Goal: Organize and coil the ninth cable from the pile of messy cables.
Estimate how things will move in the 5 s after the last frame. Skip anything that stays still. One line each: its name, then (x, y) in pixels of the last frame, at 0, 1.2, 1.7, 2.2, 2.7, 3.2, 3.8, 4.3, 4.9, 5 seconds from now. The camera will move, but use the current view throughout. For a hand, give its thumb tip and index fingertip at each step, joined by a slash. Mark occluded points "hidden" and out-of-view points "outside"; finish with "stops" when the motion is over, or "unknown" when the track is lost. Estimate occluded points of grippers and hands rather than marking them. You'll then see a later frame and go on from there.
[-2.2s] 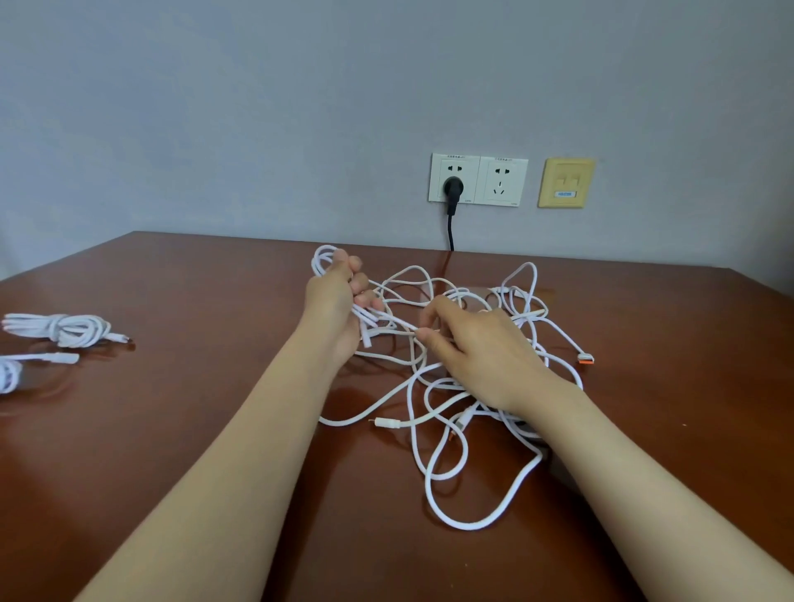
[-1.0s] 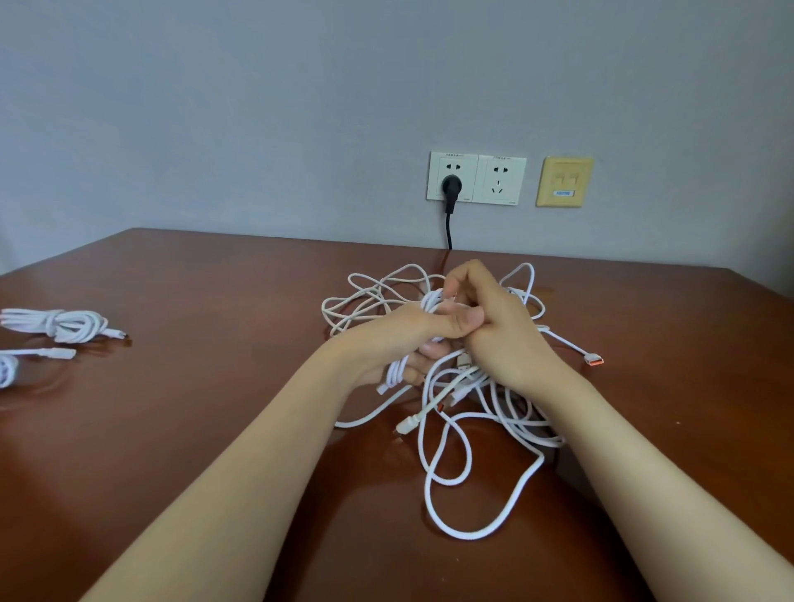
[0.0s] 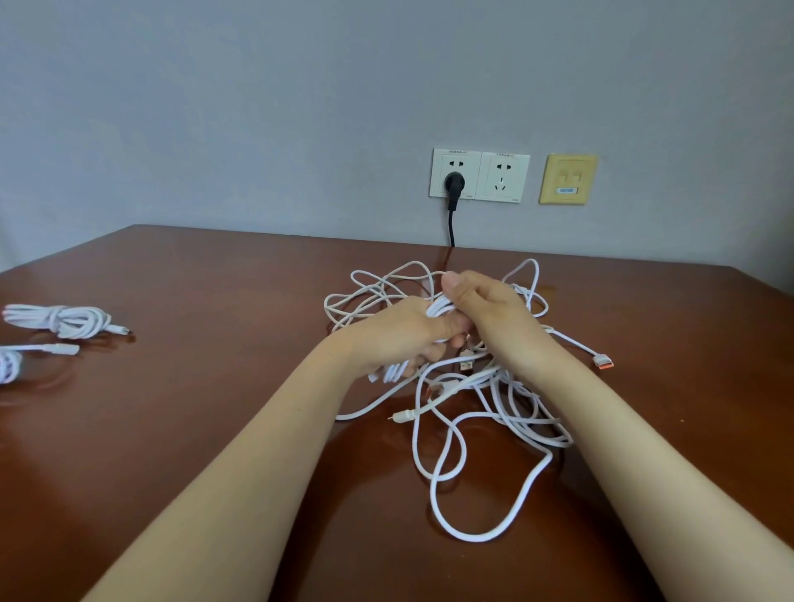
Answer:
white cable with orange USB plug: (434, 310) (374, 290) (366, 301) (370, 291) (412, 309) (405, 323) (417, 329) (424, 308) (366, 260) (358, 254)
left hand: (465, 313)/(454, 334) (368, 243)/(387, 274) (357, 234)/(377, 262) (383, 243)/(395, 272) (435, 259)/(437, 313) (433, 258)/(425, 308) (456, 262)/(440, 332) (453, 358)/(440, 334) (405, 273)/(377, 261) (401, 265)/(369, 257)
right hand: (444, 270)/(445, 307) (422, 314)/(425, 311) (402, 338)/(419, 348) (397, 325)/(396, 333) (405, 332)/(438, 307) (407, 330)/(438, 314) (432, 313)/(450, 307) (432, 310)/(456, 313) (479, 302)/(467, 293) (492, 299)/(481, 288)

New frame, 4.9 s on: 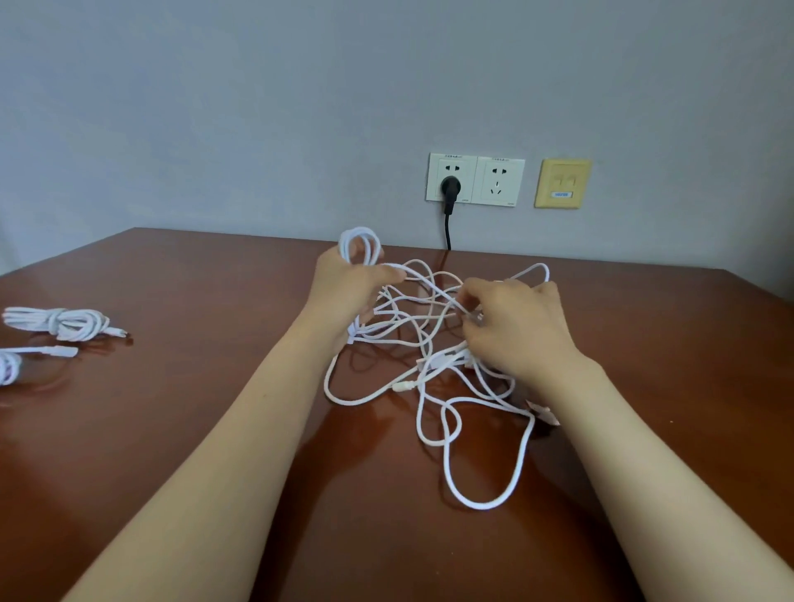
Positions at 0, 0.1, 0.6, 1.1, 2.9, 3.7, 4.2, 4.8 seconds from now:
white cable with orange USB plug: (361, 263) (353, 257) (388, 273) (408, 298) (406, 298) (432, 299) (386, 300) (360, 306)
left hand: (399, 277)/(372, 265) (395, 268)/(363, 261) (421, 285)/(404, 283) (415, 317)/(420, 318) (445, 275)/(454, 301) (461, 282)/(463, 325) (399, 268)/(419, 283) (333, 231)/(355, 264)
right hand: (472, 305)/(460, 296) (485, 302)/(474, 291) (440, 283)/(431, 277) (421, 293)/(429, 309) (452, 281)/(449, 316) (457, 284)/(444, 301) (429, 317)/(435, 331) (410, 322)/(421, 336)

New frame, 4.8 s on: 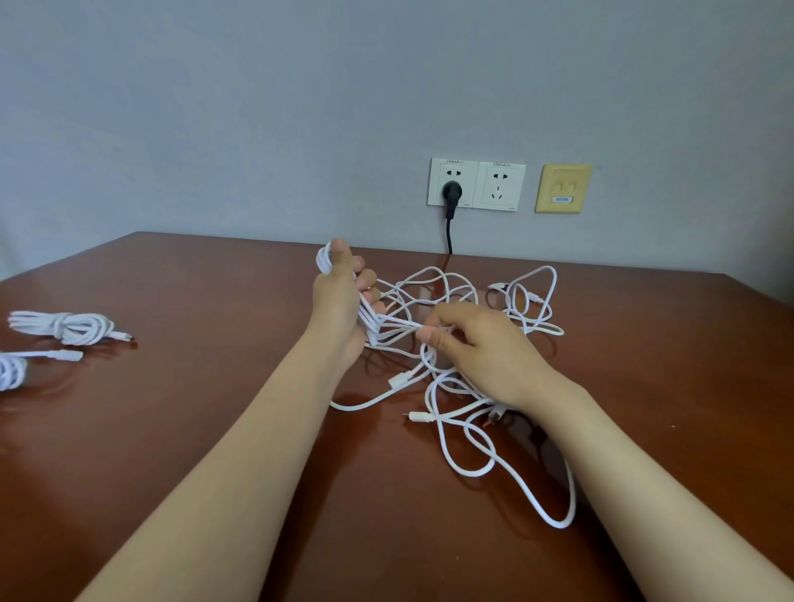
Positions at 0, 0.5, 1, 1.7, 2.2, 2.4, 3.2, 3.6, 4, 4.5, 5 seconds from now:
white cable with orange USB plug: (363, 310) (362, 312) (412, 301) (418, 303) (417, 334) (404, 318) (381, 307) (412, 303) (426, 328) (413, 319) (407, 303)
left hand: (337, 236)/(359, 270) (344, 234)/(357, 271) (436, 268)/(443, 302) (448, 281)/(417, 323) (449, 368)/(423, 362) (436, 330)/(414, 337) (407, 269)/(420, 291) (442, 294)/(427, 322) (456, 301)/(464, 322) (430, 274)/(438, 315) (414, 261)/(429, 296)
right hand: (413, 327)/(424, 340) (417, 325)/(427, 328) (412, 332)/(442, 308) (428, 339)/(459, 310) (444, 344)/(447, 327) (472, 326)/(447, 318) (495, 286)/(478, 257) (449, 287)/(447, 305) (453, 280)/(466, 293) (440, 285)/(447, 288) (430, 300)/(426, 320)

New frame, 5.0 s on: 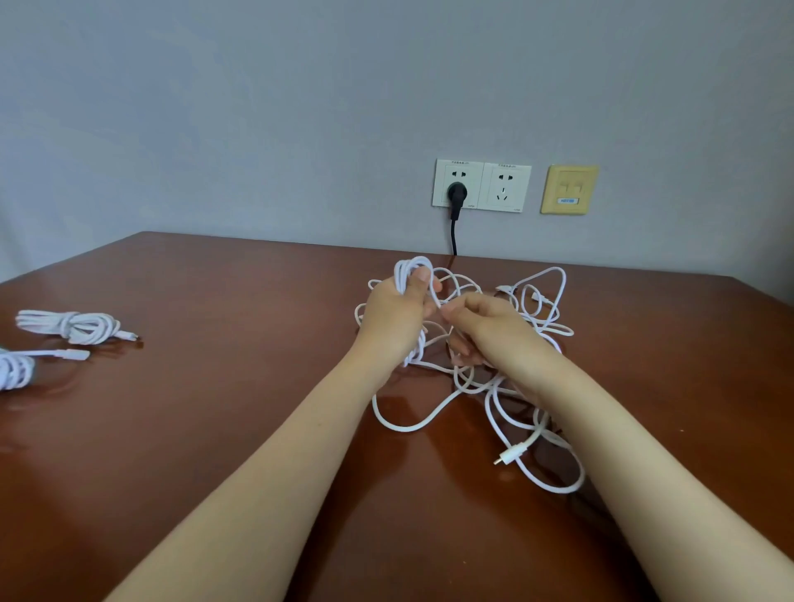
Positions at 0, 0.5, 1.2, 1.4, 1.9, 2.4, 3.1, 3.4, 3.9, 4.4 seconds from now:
white cable with orange USB plug: (413, 304) (382, 310) (400, 327) (427, 339) (429, 339) (397, 319) (373, 315) (380, 318) (381, 315) (405, 322)
left hand: (420, 262)/(435, 298) (365, 254)/(385, 270) (419, 249)/(436, 297) (435, 256)/(450, 319) (464, 269)/(457, 325) (420, 249)/(419, 292) (372, 247)/(378, 282) (382, 246)/(399, 276) (400, 252)/(399, 284) (449, 270)/(431, 313)
right hand: (436, 301)/(432, 322) (419, 333)/(443, 364) (436, 305)/(440, 321) (435, 305)/(451, 311) (436, 308)/(462, 310) (436, 317)/(445, 328) (462, 303)/(459, 321) (451, 325)/(444, 336) (452, 305)/(457, 319) (495, 295)/(468, 275)

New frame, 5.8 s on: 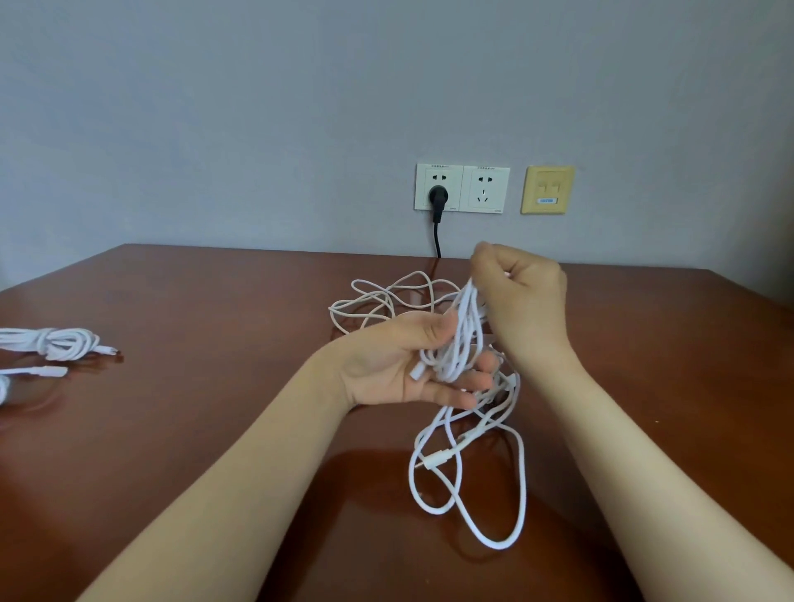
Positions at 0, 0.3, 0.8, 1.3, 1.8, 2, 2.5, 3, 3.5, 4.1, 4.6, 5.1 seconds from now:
white cable with orange USB plug: (459, 333) (458, 333) (471, 322) (434, 312) (485, 361) (453, 299) (401, 276) (438, 329) (456, 309) (406, 268) (424, 278) (437, 290)
left hand: (476, 324)/(493, 347) (475, 332)/(476, 347) (477, 339)/(478, 331) (423, 320)/(433, 336) (478, 386)/(492, 412) (443, 317)/(465, 335) (395, 285)/(400, 284) (434, 333)/(443, 348) (443, 315)/(467, 311) (398, 277)/(414, 274) (426, 288)/(434, 279) (437, 307)/(454, 274)
right hand: (477, 247)/(508, 289) (489, 255)/(501, 304) (488, 274)/(493, 315) (466, 261)/(477, 294) (440, 315)/(441, 316) (457, 303)/(451, 309) (408, 308)/(413, 318) (448, 293)/(438, 307) (459, 314)/(446, 318) (420, 303)/(406, 299) (437, 288)/(429, 293) (445, 289)/(441, 309)

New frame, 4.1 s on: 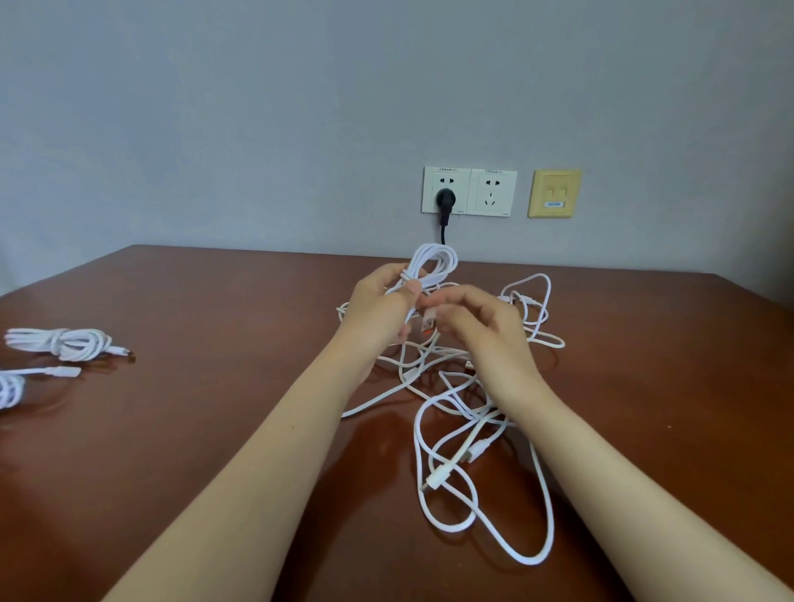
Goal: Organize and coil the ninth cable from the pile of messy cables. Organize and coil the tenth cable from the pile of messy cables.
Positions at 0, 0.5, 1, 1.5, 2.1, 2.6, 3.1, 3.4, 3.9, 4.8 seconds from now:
white cable with orange USB plug: (421, 272) (438, 282) (451, 294) (470, 303) (469, 317) (373, 295) (84, 360) outside outside outside
off-white cable: (419, 355) (419, 355) (419, 355) (419, 355) (419, 355) (419, 355) (419, 355) (419, 355) (419, 355) (378, 367)
left hand: (411, 280)/(426, 277) (438, 291)/(446, 283) (450, 310)/(467, 277) (471, 316)/(487, 267) (453, 283)/(461, 271) (357, 287)/(358, 264) (74, 327)/(85, 320) outside outside (480, 466)/(456, 457)
right hand: (433, 306)/(420, 303) (450, 291)/(442, 297) (458, 292)/(454, 312) (470, 277)/(459, 295) (465, 278)/(455, 291) (350, 334)/(360, 288) (122, 380)/(138, 345) outside outside/(32, 446) (461, 385)/(414, 383)

